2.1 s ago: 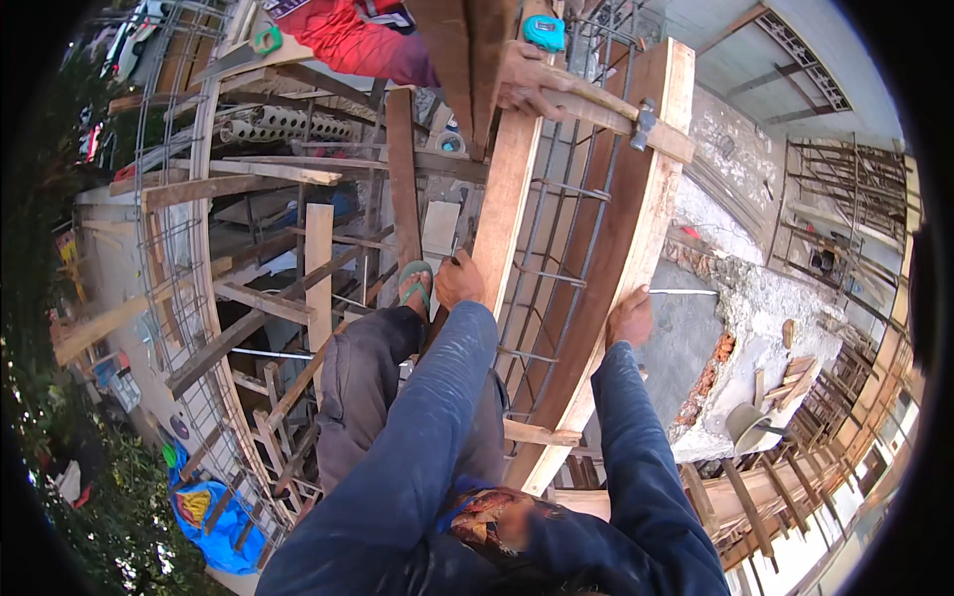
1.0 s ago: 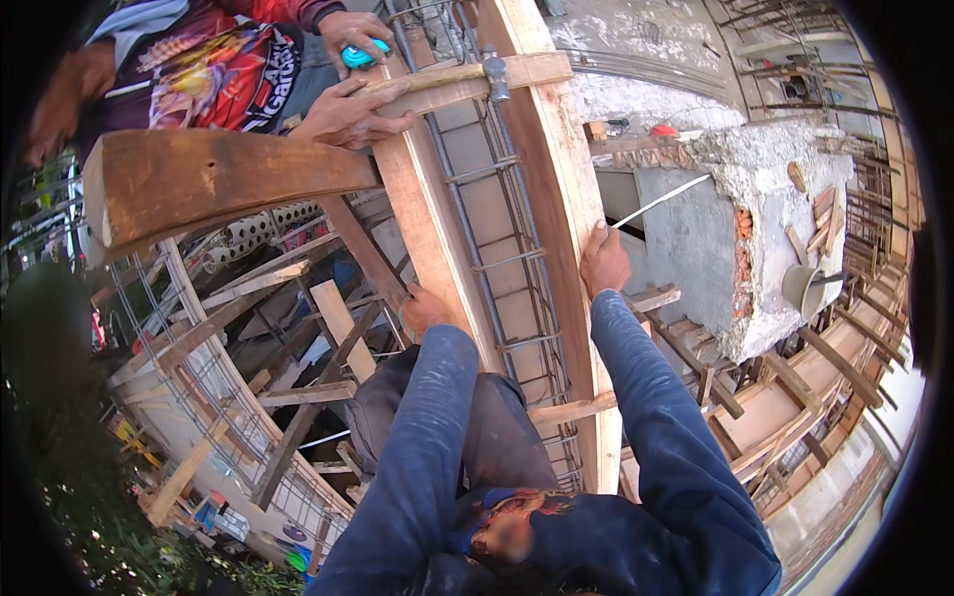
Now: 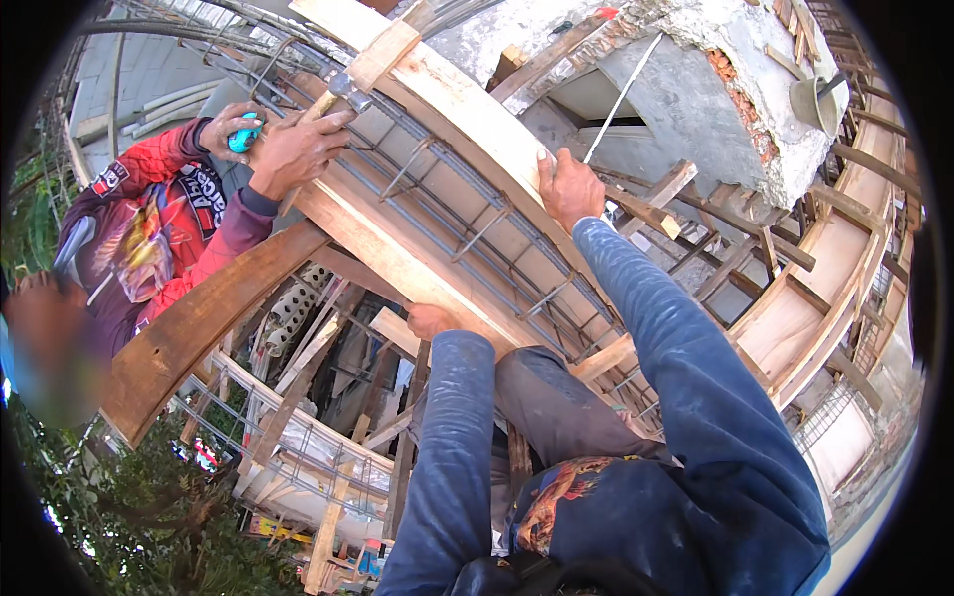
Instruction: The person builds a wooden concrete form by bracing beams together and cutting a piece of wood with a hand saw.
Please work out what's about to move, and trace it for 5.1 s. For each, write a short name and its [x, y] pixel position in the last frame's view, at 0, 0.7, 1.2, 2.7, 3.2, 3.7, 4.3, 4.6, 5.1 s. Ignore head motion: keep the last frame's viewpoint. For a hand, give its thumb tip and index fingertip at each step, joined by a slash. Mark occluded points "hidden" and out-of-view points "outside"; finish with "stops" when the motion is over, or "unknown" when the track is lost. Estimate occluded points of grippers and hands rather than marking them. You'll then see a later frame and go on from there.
left hand: [422, 301]/[420, 304] [423, 296]/[426, 298] [415, 297]/[427, 292] [417, 288]/[429, 282] [413, 301]/[425, 298] [420, 304]/[428, 312] [419, 304]/[437, 307] stops
right hand: [547, 154]/[566, 168] [538, 162]/[556, 172] [527, 166]/[544, 174] [530, 165]/[547, 175] [532, 167]/[550, 174] [544, 164]/[562, 175] [557, 160]/[571, 165] [499, 55]/[516, 53] [361, 19]/[406, 4]

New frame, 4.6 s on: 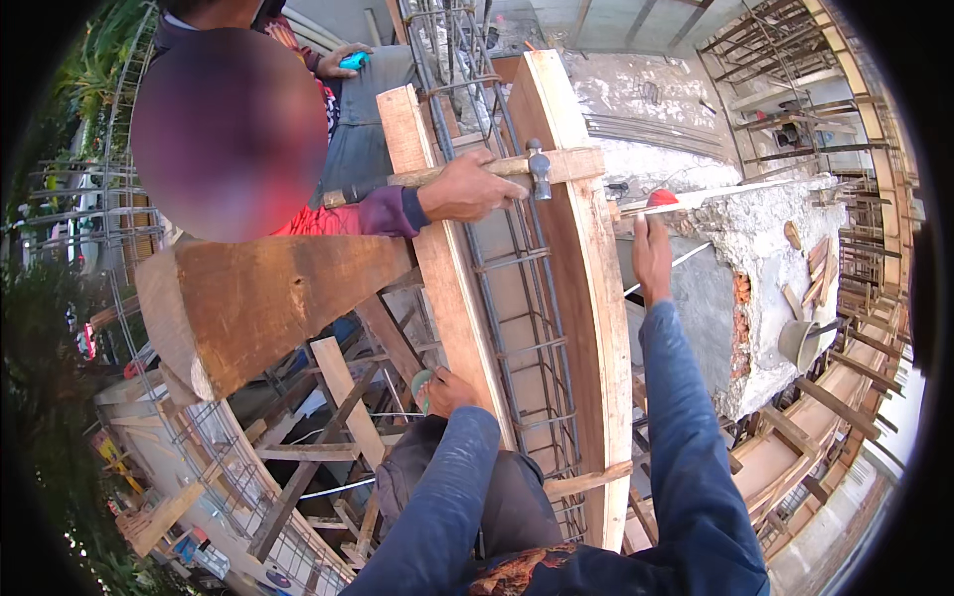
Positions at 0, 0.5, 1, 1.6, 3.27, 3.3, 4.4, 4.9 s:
left hand: [439, 366]/[443, 372] [448, 366]/[440, 377] [445, 364]/[444, 370] [427, 365]/[422, 368] [420, 359]/[419, 363] [417, 359]/[417, 363] [428, 360]/[425, 369] [438, 359]/[437, 365]
right hand: [637, 215]/[640, 217] [560, 105]/[588, 118] [561, 112]/[587, 121] [620, 364]/[621, 371] [615, 364]/[615, 377] [614, 363]/[614, 376] [626, 363]/[623, 376] [627, 363]/[624, 374]

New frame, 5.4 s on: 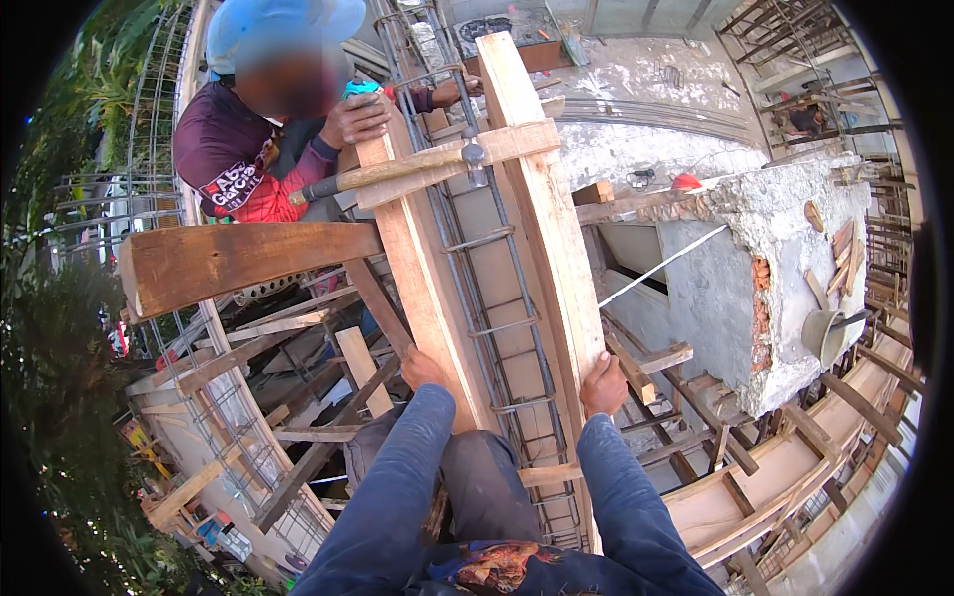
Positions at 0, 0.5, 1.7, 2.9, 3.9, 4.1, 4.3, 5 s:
left hand: [409, 344]/[415, 354] [404, 345]/[413, 355] [402, 344]/[411, 354] [404, 344]/[414, 353] [414, 371]/[406, 360] [397, 456]/[378, 426] [436, 525]/[430, 498] [441, 530]/[430, 522]
right hand: [604, 353]/[604, 362] [601, 353]/[602, 363] [601, 351]/[602, 361] [603, 351]/[604, 362] [618, 337]/[620, 339] [617, 334]/[619, 337] [610, 317]/[626, 316] [567, 354]/[600, 325]

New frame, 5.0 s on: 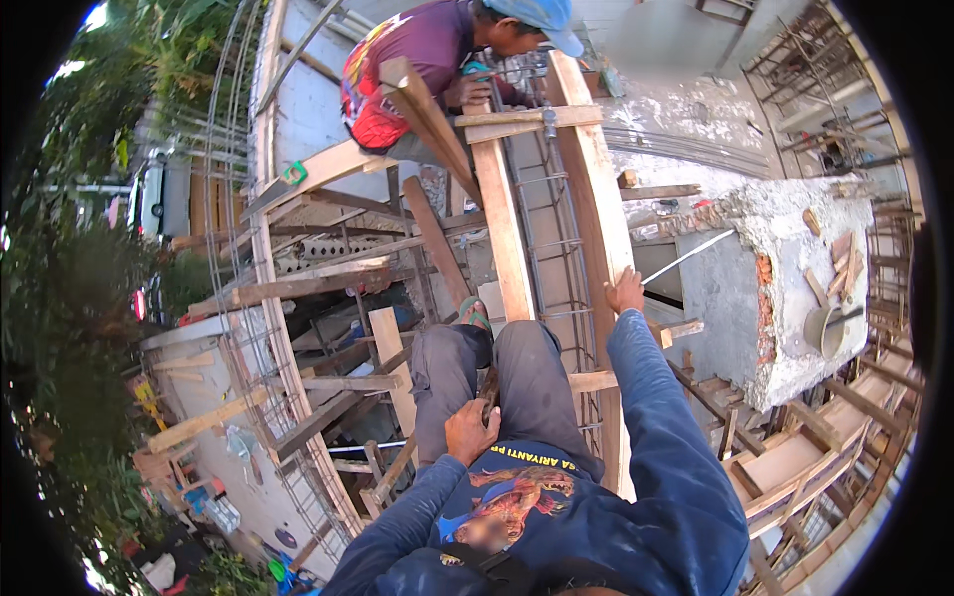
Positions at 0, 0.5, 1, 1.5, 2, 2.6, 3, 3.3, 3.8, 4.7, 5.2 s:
left hand: [496, 411]/[485, 405] [501, 409]/[492, 397] [365, 235]/[339, 225] [491, 413]/[483, 396] [481, 412]/[473, 411] [467, 408]/[454, 412] stops
right hand: [605, 287]/[631, 267] [518, 185]/[524, 177] [562, 249]/[569, 239] [614, 282]/[637, 276] [608, 281]/[627, 283] stops

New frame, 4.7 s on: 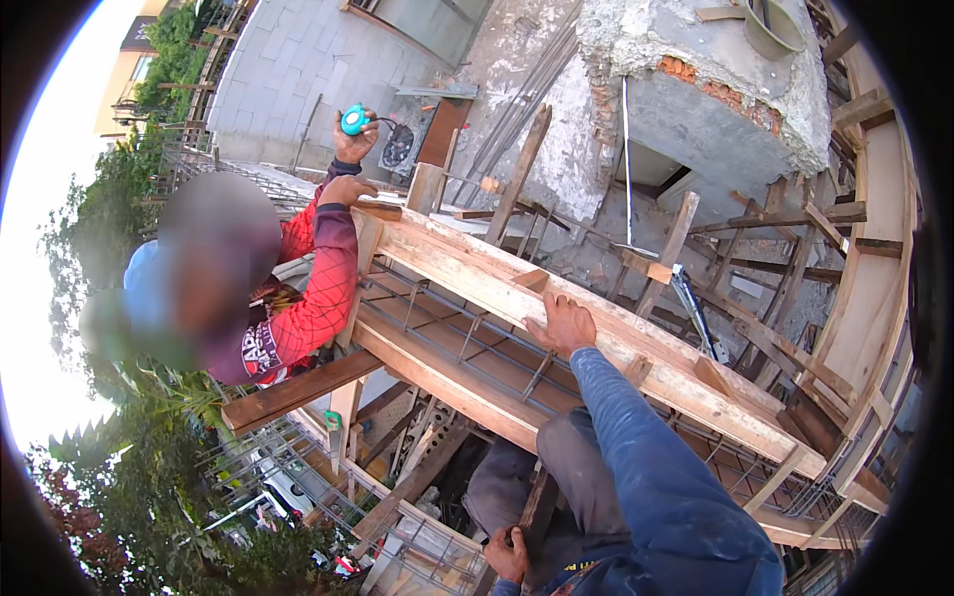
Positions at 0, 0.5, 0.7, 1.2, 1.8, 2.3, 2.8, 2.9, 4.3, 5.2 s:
left hand: [519, 529]/[514, 531] [516, 530]/[514, 532] [513, 533]/[512, 533] [521, 535]/[521, 534] [540, 532]/[534, 529] [547, 534]/[537, 531] [537, 541]/[529, 536] [537, 539]/[530, 533] [532, 535]/[528, 539] [532, 532]/[527, 536]
right hand: [529, 322]/[554, 302] [530, 321]/[556, 301] [527, 321]/[553, 300] [533, 319]/[561, 303] [564, 305]/[591, 282] [563, 301]/[590, 277] [563, 305]/[587, 286] [566, 300]/[592, 280] [550, 323]/[574, 304] [549, 326]/[571, 303]

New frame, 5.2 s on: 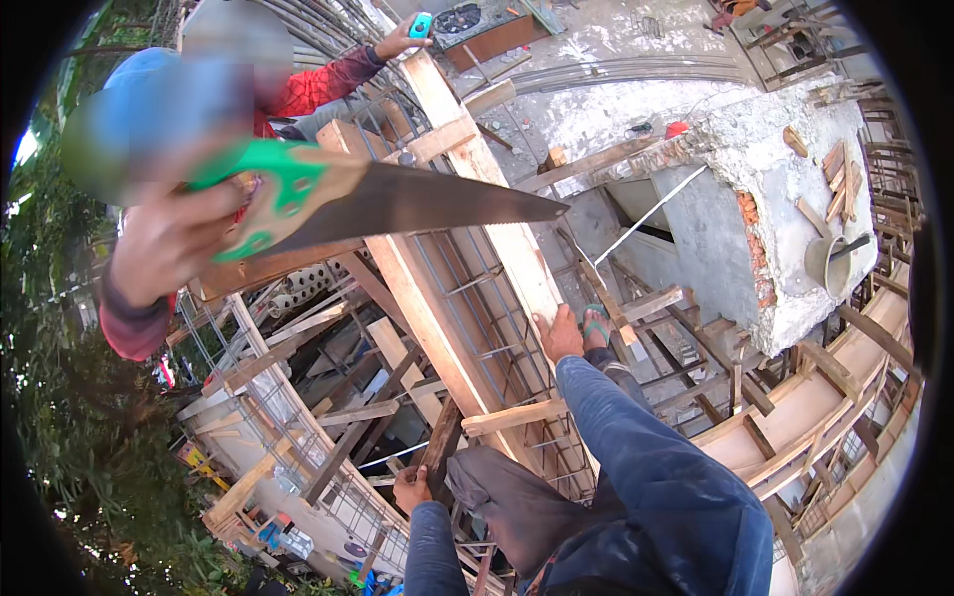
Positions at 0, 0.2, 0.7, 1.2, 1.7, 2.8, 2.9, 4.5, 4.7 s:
hand saw with green handle: [365, 198] [365, 198] [365, 198] [365, 198] [365, 198] [547, 257] [554, 257] [568, 247] [553, 238]
left hand: [424, 469]/[416, 470] [423, 467]/[414, 468] [417, 466]/[410, 466] [410, 468]/[406, 471] [408, 468]/[406, 471] [406, 466]/[402, 470] [412, 464]/[406, 468] [472, 120]/[458, 101] [474, 129]/[460, 115]
right hand: [535, 317]/[559, 310] [530, 314]/[558, 314] [532, 319]/[557, 311] [533, 324]/[555, 321] [537, 319]/[557, 325] [564, 275]/[548, 266] [566, 274]/[555, 266] [595, 230]/[591, 233] [580, 213]/[576, 217]

